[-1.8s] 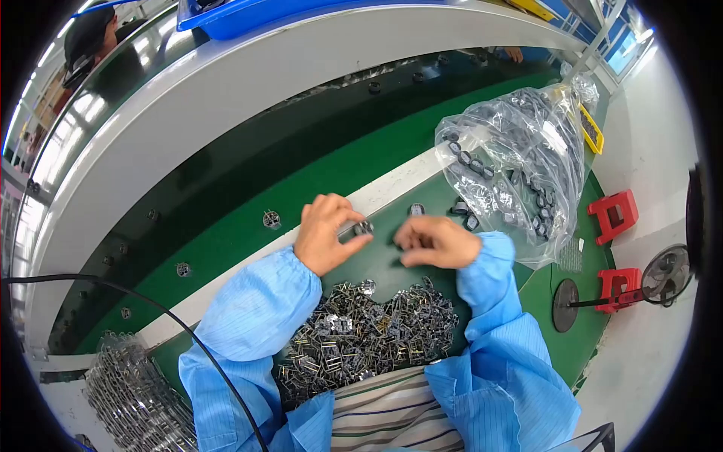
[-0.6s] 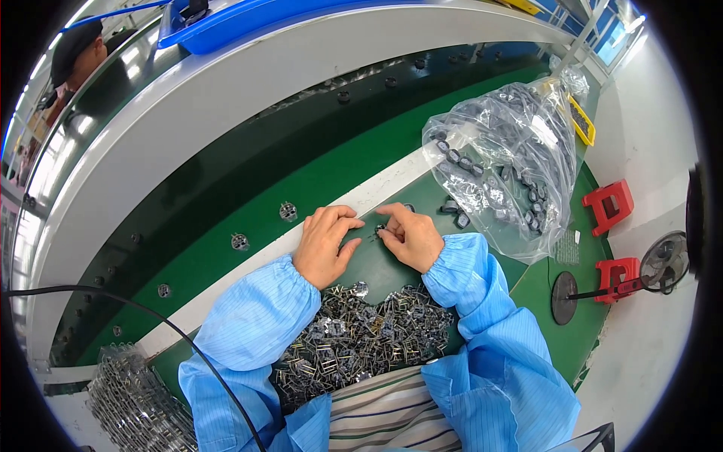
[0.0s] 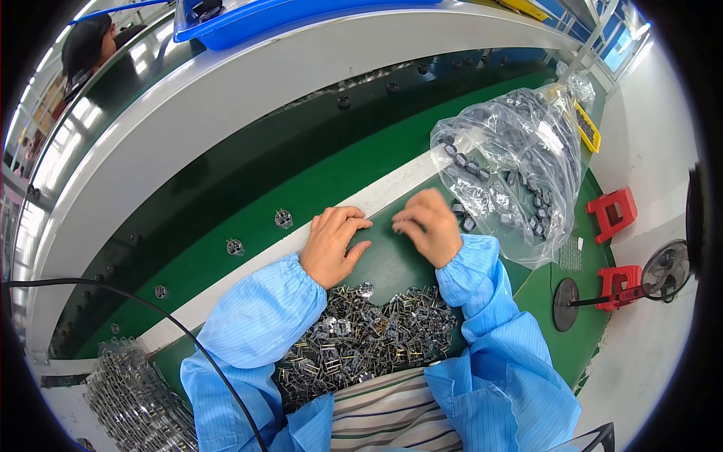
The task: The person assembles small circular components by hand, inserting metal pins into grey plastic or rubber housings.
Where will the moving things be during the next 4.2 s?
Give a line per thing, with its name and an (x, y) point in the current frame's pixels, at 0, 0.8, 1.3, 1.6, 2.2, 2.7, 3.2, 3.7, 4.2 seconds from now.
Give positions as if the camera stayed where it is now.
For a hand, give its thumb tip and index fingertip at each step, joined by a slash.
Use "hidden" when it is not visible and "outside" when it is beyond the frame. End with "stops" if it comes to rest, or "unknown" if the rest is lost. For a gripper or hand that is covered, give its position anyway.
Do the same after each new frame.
grey round housing: (399, 226) (374, 247) (370, 249) (371, 250) (372, 248) (320, 198) (314, 208) (305, 224) (305, 224)
clear plastic bag of housings: (511, 169) (511, 169) (511, 169) (511, 169) (511, 169) (511, 169) (511, 169) (528, 149) (542, 177)
left hand: (367, 248)/(368, 223) (373, 264)/(376, 239) (374, 263)/(366, 241) (375, 262)/(367, 242) (373, 260)/(367, 240) (323, 203)/(309, 194) (337, 216)/(329, 187) (359, 242)/(356, 213) (363, 245)/(359, 207)
right hand: (401, 223)/(401, 218) (397, 221)/(398, 216) (375, 243)/(379, 238) (378, 244)/(382, 239) (375, 244)/(377, 239) (467, 252)/(477, 240) (465, 195)/(483, 180) (469, 165)/(485, 156) (428, 184)/(427, 170)

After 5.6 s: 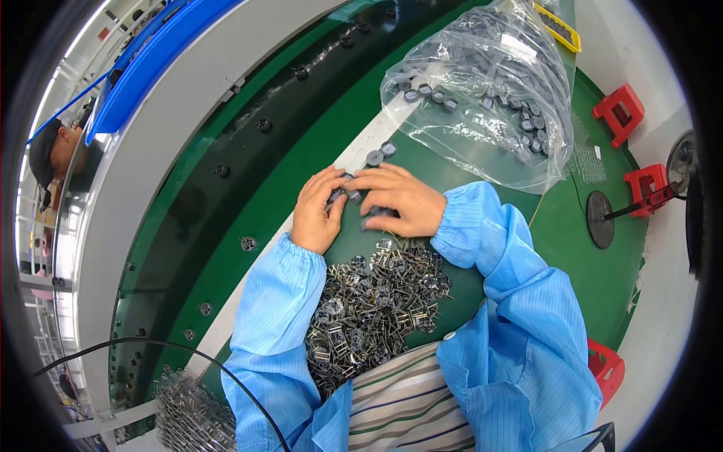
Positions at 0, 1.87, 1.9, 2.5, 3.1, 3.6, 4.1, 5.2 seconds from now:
grey round housing: hidden (346, 221) (346, 221) (346, 193) (257, 233) stops
grey round housing: hidden hidden hidden (336, 238) (339, 235) (359, 217) (361, 220) (275, 200)
grey round housing: hidden (366, 174) (366, 174) (366, 174) (366, 174) (366, 174) (366, 174) (356, 207)
left hand: (344, 198)/(345, 180) (373, 237)/(361, 216) (373, 237)/(361, 215) (353, 210)/(342, 195) (351, 249)/(341, 233) (367, 231)/(351, 210) (371, 233)/(355, 213) (362, 222)/(356, 196)
right hand: (370, 226)/(368, 214) (372, 219)/(375, 212) (372, 219)/(374, 212) (394, 230)/(392, 220) (385, 223)/(385, 211) (369, 212)/(372, 205) (365, 216)/(367, 209) (382, 237)/(370, 234)

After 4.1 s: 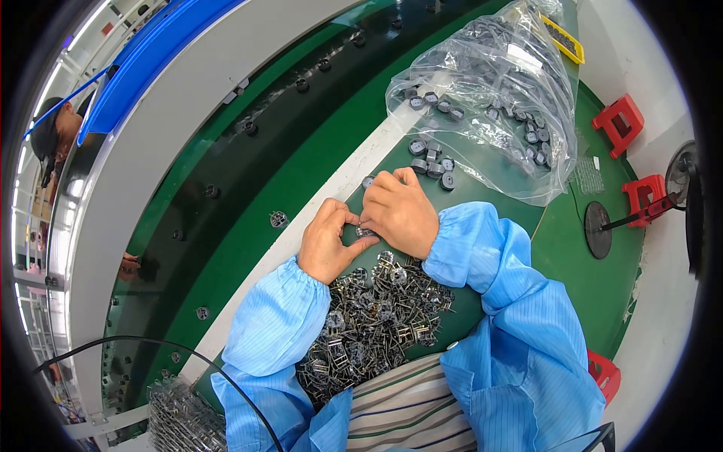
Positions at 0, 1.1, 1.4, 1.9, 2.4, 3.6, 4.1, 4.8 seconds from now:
grey round housing: (364, 232) (278, 212) stops
grey round housing: (367, 182) (358, 216) (357, 217) (356, 220) (359, 225) (360, 229) (291, 193) (239, 244)
grey round housing: hidden hidden hidden hidden hidden hidden (396, 220) (360, 224)
left hand: (372, 244)/(356, 223) (363, 232)/(357, 206) (360, 230)/(355, 203) (364, 234)/(352, 211) (369, 240)/(355, 216) (371, 241)/(359, 221) (301, 195)/(285, 180) (366, 233)/(355, 208)
right hand: (366, 226)/(369, 220) (384, 248)/(372, 245) (389, 270)/(380, 268) (390, 270)/(383, 267) (389, 224)/(391, 218) (368, 219)/(367, 212) (401, 237)/(385, 221) (388, 225)/(390, 217)

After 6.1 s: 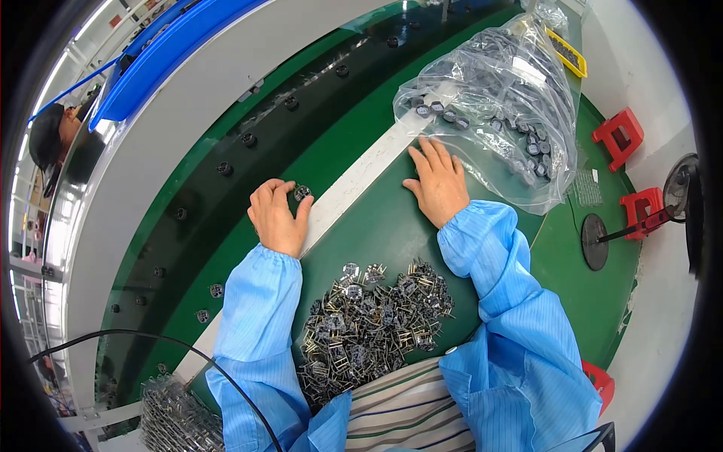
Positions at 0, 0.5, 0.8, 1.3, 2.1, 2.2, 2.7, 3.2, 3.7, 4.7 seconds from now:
grey round housing: (302, 193) (205, 303) stops
grey round housing: hidden hidden hidden (363, 213) (368, 228) (369, 229) (367, 231) (320, 194) (248, 247) (248, 247)
grey round housing: hidden hidden hidden (347, 219) (352, 232) (353, 232) (353, 234) (339, 246) (339, 245) (360, 220)
left hand: (310, 203)/(294, 186) (347, 225)/(347, 185) (345, 225)/(359, 194) (357, 228)/(352, 202) (370, 242)/(363, 222) (371, 242)/(364, 221) (372, 242)/(365, 222) (325, 206)/(316, 192) (348, 267)/(345, 235) (358, 224)/(357, 212)
right hand: (408, 182)/(413, 148) (379, 227)/(366, 210) (395, 232)/(383, 218) (378, 278)/(371, 271) (386, 212)/(389, 207) (377, 219)/(380, 213) (374, 225)/(377, 218) (384, 249)/(375, 240) (386, 229)/(392, 223) (382, 220)/(388, 212)

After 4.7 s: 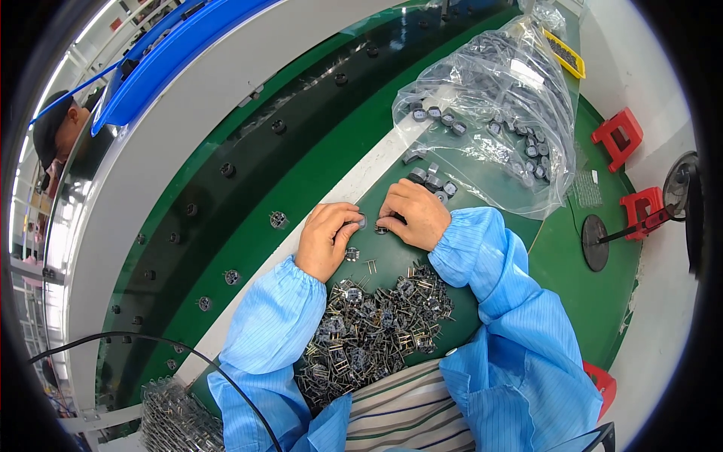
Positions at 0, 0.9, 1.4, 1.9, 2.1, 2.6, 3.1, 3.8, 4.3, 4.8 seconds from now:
grey round housing: (360, 224) (364, 232) (300, 200) (284, 216) stops
grey round housing: hidden hidden hidden (362, 220) (361, 219) (362, 227) (362, 228) (359, 236) (358, 236) (303, 198)
grey round housing: hidden hidden hidden (349, 223) (350, 222) (349, 230) (348, 233) (352, 238) (342, 243) (332, 247)
left hand: (358, 228)/(357, 216) (370, 243)/(358, 207) (311, 206)/(298, 183) (359, 234)/(358, 214) (358, 234)/(355, 210) (365, 241)/(362, 217) (368, 241)/(361, 219) (373, 247)/(365, 225) (372, 247)/(364, 229) (315, 206)/(306, 193)
right hand: (382, 223)/(388, 216) (370, 227)/(372, 219) (406, 184)/(399, 170) (376, 227)/(370, 227) (378, 224)/(376, 215) (387, 217)/(386, 211) (394, 206)/(386, 195) (372, 228)/(375, 222) (370, 230)/(374, 223) (360, 260)/(354, 249)

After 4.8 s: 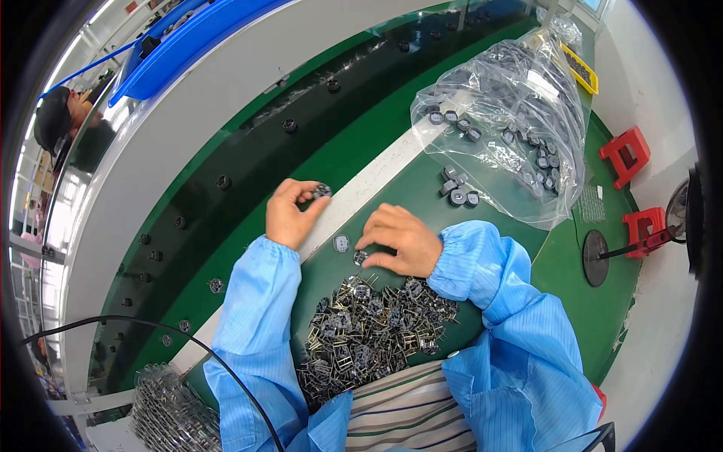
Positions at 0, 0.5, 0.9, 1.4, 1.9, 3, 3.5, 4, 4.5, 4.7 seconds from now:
grey round housing: (322, 191) (294, 206) stops
grey round housing: (341, 243) (348, 238) (371, 228) (375, 232) (370, 223) (277, 232) stops
grey round housing: hidden hidden hidden hidden hidden (393, 204) (375, 218) (372, 214) (381, 216) (381, 216)
grey round housing: hidden hidden hidden hidden hidden (375, 200) (362, 217) (355, 214) (365, 209) (370, 202)
metal pin insert: hidden hidden hidden hidden hidden hidden hidden (369, 269) (394, 227) (396, 236)
left hand: (325, 201)/(317, 187) (359, 255)/(347, 229) (377, 240)/(370, 212) (380, 244)/(367, 223) (376, 239)/(364, 220) (373, 228)/(369, 221) (374, 231)/(373, 208) (369, 236)/(361, 210) (373, 239)/(364, 229) (375, 237)/(362, 229)
right hand: (369, 257)/(363, 246) (394, 214)/(395, 211) (398, 210)/(397, 204) (378, 226)/(381, 221) (387, 217)/(390, 198) (412, 206)/(407, 188) (378, 275)/(367, 261) (375, 267)/(371, 260) (404, 228)/(400, 216) (400, 244)/(391, 233)

